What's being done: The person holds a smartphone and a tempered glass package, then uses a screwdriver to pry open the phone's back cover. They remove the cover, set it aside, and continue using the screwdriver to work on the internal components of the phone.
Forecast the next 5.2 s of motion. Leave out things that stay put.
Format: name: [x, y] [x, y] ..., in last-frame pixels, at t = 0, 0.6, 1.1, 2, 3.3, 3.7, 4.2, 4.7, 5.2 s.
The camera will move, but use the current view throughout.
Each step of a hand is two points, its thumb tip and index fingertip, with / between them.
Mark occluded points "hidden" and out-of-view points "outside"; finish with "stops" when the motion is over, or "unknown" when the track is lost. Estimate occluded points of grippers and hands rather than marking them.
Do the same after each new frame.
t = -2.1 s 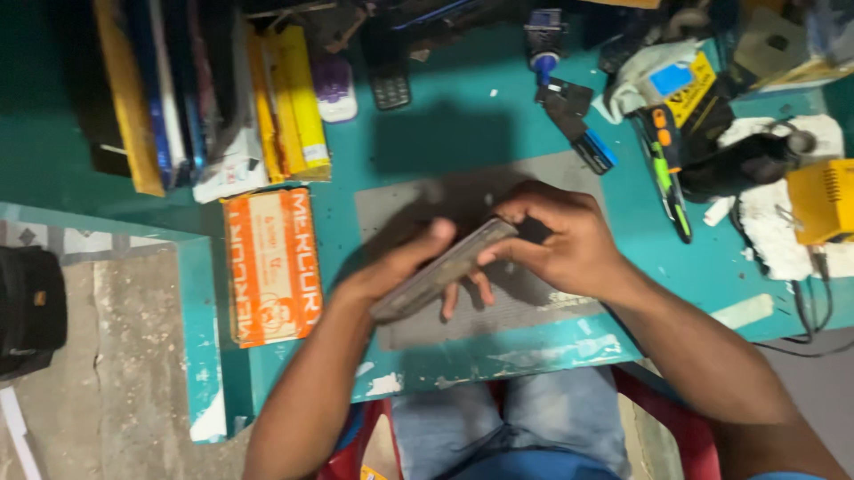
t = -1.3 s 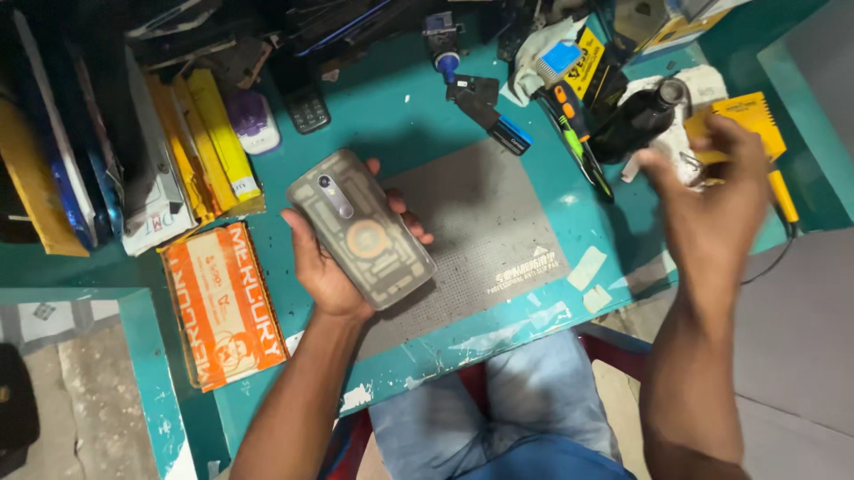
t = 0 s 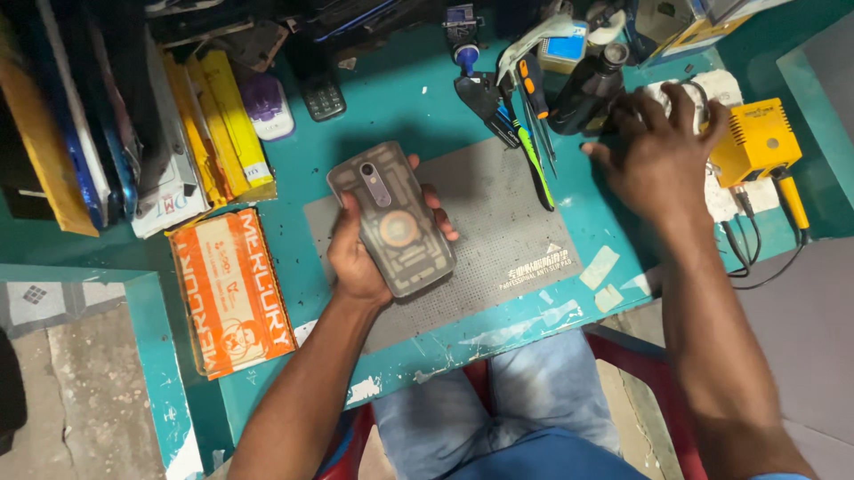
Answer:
smartphone: [392, 220] [396, 213] [397, 214] [397, 213] [313, 196] [322, 194] [348, 196] [352, 198] [360, 202]
black and yellow tempered glass package: [627, 117] [619, 174] [628, 169] [639, 265] [460, 109] [456, 134] [459, 130] [439, 130] [436, 142]
translucent patterned phone back cover: [392, 220] [396, 213] [397, 214] [397, 213] [313, 196] [322, 194] [348, 196] [352, 198] [360, 202]
left hand: [338, 195]/[415, 159] [343, 188]/[419, 159] [343, 192]/[419, 160] [339, 189]/[418, 155] [222, 209]/[317, 138] [235, 205]/[327, 140] [265, 190]/[359, 146] [274, 189]/[351, 148] [286, 178]/[360, 153]
right hand: [591, 149]/[621, 119] [590, 235]/[636, 203] [605, 209]/[627, 201] [663, 321]/[693, 317] [442, 188]/[446, 158] [440, 192]/[446, 174] [426, 204]/[425, 191] [426, 209]/[420, 198] [426, 221]/[421, 209]

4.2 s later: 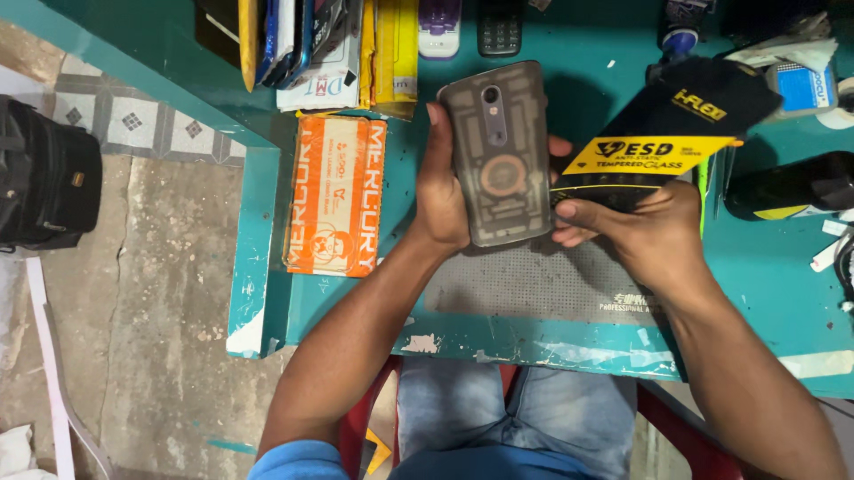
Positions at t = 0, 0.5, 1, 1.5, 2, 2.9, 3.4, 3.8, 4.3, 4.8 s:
smartphone: [498, 155] [490, 157] [495, 164] [499, 163] [506, 170] [502, 162] [494, 159] [499, 157] [494, 159] [491, 155]
black and yellow tempered glass package: [657, 144] [626, 132] [612, 142] [621, 136] [609, 144] [601, 149] [617, 139] [624, 134] [628, 137] [636, 138]
translucent patterned phone back cover: [498, 155] [490, 157] [495, 164] [499, 163] [506, 170] [502, 162] [494, 159] [499, 157] [494, 159] [491, 155]
left hand: [423, 109]/[535, 107] [418, 108]/[520, 104] [434, 102]/[525, 114] [434, 108]/[523, 114] [461, 107]/[526, 124] [447, 115]/[518, 114] [434, 113]/[514, 113] [436, 97]/[531, 112] [424, 98]/[527, 115] [423, 96]/[527, 110]
right hand: [567, 200]/[572, 187] [558, 204]/[556, 190] [549, 216]/[548, 200] [556, 207]/[555, 194] [562, 218]/[554, 190] [561, 195]/[559, 182] [559, 199]/[550, 181] [564, 213]/[560, 190] [565, 215]/[563, 193] [560, 210]/[557, 198]

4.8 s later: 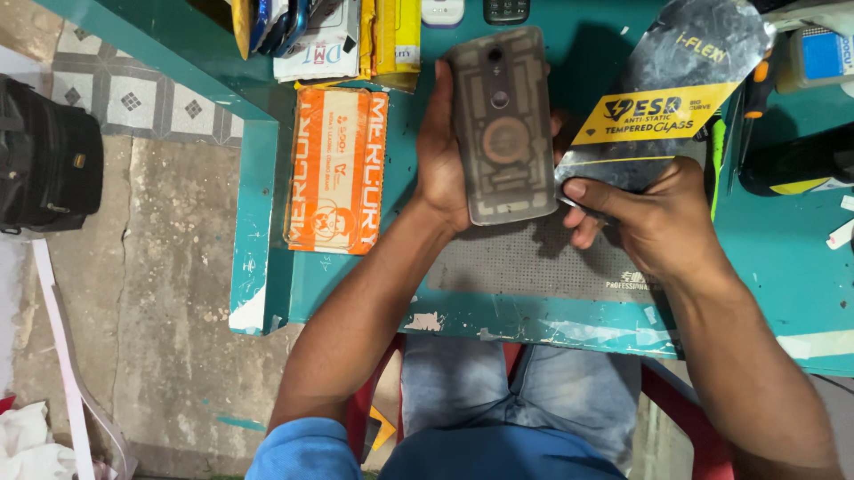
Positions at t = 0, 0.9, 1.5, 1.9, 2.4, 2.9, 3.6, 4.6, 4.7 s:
smartphone: [503, 127] [480, 118] [481, 115] [494, 96] [569, 185] [569, 206] [556, 175] [553, 184] [551, 184]
black and yellow tempered glass package: [659, 108] [620, 123] [583, 160] [606, 133] [701, 95] [681, 72] [726, 87] [714, 102] [713, 106]
translucent patterned phone back cover: [503, 127] [480, 118] [481, 115] [494, 96] [569, 185] [569, 206] [556, 175] [553, 184] [551, 184]
left hand: [431, 63]/[542, 78] [399, 85]/[491, 64] [400, 94]/[490, 73] [423, 116]/[495, 54] [532, 116]/[604, 177] [554, 126]/[631, 177] [508, 88]/[607, 130] stops
right hand: [575, 186]/[571, 173] [562, 175]/[541, 188] [517, 212]/[504, 232] [566, 172]/[539, 166] [655, 170]/[657, 163] [654, 132]/[654, 163] [631, 143]/[625, 176] [617, 158]/[632, 196] [616, 159]/[629, 194]

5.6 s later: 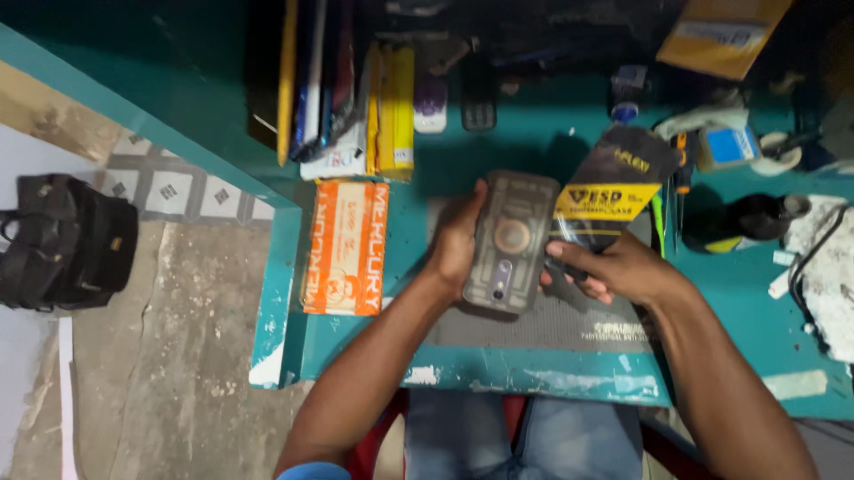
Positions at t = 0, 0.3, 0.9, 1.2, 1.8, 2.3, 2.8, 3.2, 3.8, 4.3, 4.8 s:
smartphone: [510, 241] [506, 234] [504, 229] [469, 201] [474, 204] [470, 201] [469, 199] [473, 205] [482, 215] [484, 219] [487, 225]
black and yellow tempered glass package: [607, 199] [607, 196] [606, 199] [551, 232] [565, 209] [566, 211] [559, 209] [566, 204] [574, 203] [582, 198] [576, 193]
translucent patterned phone back cover: [510, 241] [506, 234] [504, 229] [469, 201] [474, 204] [470, 201] [469, 199] [473, 205] [482, 215] [484, 219] [487, 225]
left hand: [476, 180]/[542, 202] [468, 176]/[532, 196] [466, 172]/[527, 186] [419, 159]/[495, 159] [417, 167]/[493, 160] [410, 170]/[486, 155] [420, 168]/[486, 160] [442, 169]/[493, 149] [451, 175]/[505, 162] [456, 184]/[513, 169] [466, 193]/[513, 173]
right hand: [551, 249]/[559, 261] [545, 241]/[550, 261] [540, 248]/[558, 270] [515, 289]/[523, 295] [522, 259]/[519, 258] [523, 258]/[521, 268] [530, 254]/[522, 260] [530, 245]/[529, 264] [530, 249]/[531, 256] [528, 249]/[533, 258] [537, 243]/[530, 237]

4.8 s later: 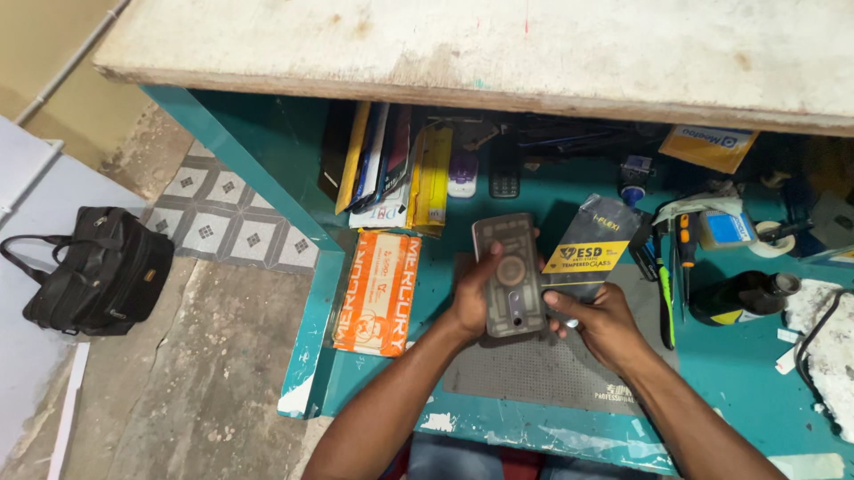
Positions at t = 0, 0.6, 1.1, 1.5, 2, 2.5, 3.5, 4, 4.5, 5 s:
smartphone: [510, 275] [515, 278] [506, 271] [513, 272] [533, 285] [536, 294] [533, 302] [529, 302] [534, 308] [536, 313]
black and yellow tempered glass package: [587, 256] [593, 258] [583, 248] [597, 249] [593, 240] [598, 246] [620, 239] [607, 235] [603, 242] [592, 251]
translucent patterned phone back cover: [510, 275] [515, 278] [506, 271] [513, 272] [533, 285] [536, 294] [533, 302] [529, 302] [534, 308] [536, 313]
left hand: [494, 244]/[534, 233] [496, 249]/[538, 235] [457, 231]/[530, 230] [471, 231]/[530, 228] [497, 245]/[550, 255] [502, 248]/[572, 269] [498, 250]/[564, 264] [509, 252]/[565, 276] [520, 260]/[570, 293] [528, 269]/[567, 310]
right hand: [552, 298]/[545, 294] [545, 306]/[545, 298] [544, 297]/[544, 289] [550, 281]/[556, 274] [583, 260]/[571, 257] [593, 258]/[582, 268] [576, 269]/[578, 267] [583, 265]/[573, 275] [580, 264]/[577, 258] [582, 268]/[572, 256]

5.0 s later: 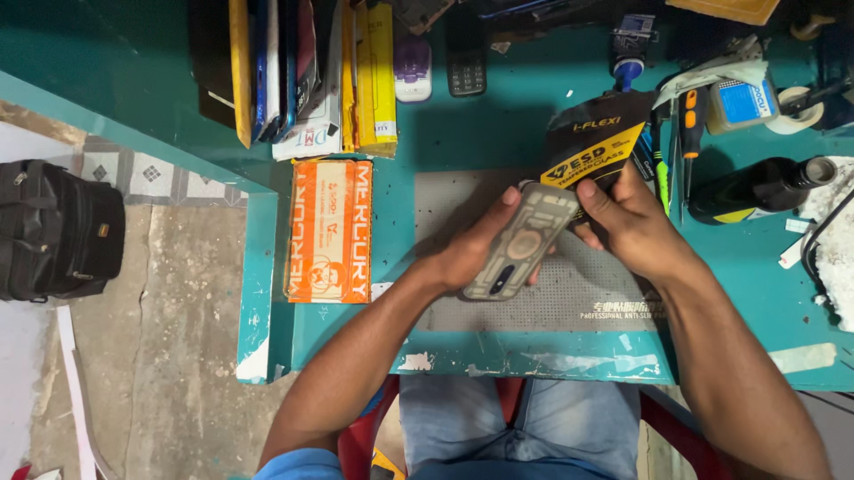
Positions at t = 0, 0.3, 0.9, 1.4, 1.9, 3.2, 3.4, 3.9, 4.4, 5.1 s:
smartphone: [522, 241] [523, 245] [525, 253] [542, 244] [557, 236] [564, 244] [571, 239] [572, 243] [572, 240] [558, 220]
black and yellow tempered glass package: [592, 156] [591, 157] [574, 172] [596, 196] [646, 231] [671, 270] [662, 263] [675, 269] [678, 280] [672, 266]
translucent patterned phone back cover: [522, 241] [523, 245] [525, 253] [545, 246] hidden hidden hidden hidden [574, 286] [571, 288]
left hand: [509, 191]/[560, 230] [512, 193]/[562, 234] [522, 201]/[564, 238] [525, 215]/[545, 255] [540, 224]/[557, 238] [571, 277]/[581, 214] [574, 275]/[572, 211] [576, 271]/[578, 216] [566, 251]/[582, 216] [532, 208]/[570, 220]
right hand: [578, 182]/[566, 165] [578, 182]/[570, 167] [574, 199]/[564, 172] [589, 207]/[590, 195] [586, 236]/[603, 219] [633, 237]/[622, 232] [626, 231]/[621, 231] [633, 238]/[626, 236] [629, 246]/[630, 244] [644, 227]/[634, 231]

